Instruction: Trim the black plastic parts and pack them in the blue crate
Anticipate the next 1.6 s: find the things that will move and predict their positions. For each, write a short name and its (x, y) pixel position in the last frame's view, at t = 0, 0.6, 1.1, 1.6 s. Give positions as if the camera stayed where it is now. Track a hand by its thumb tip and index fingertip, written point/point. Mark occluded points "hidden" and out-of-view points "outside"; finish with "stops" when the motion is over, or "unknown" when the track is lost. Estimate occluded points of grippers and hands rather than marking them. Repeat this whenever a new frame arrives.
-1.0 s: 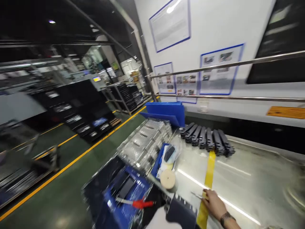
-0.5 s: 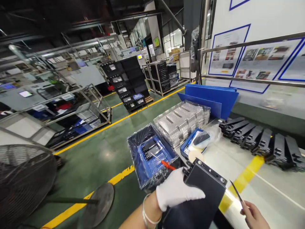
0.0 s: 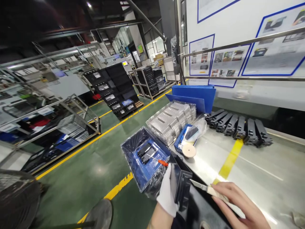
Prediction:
black plastic housing part: (180, 188) (173, 187) (174, 189) (200, 201)
trimming knife: (213, 192) hidden hidden (222, 188)
left hand: (171, 167)/(178, 164) (161, 166)/(170, 166) (163, 168)/(171, 168) (193, 180)/(208, 186)

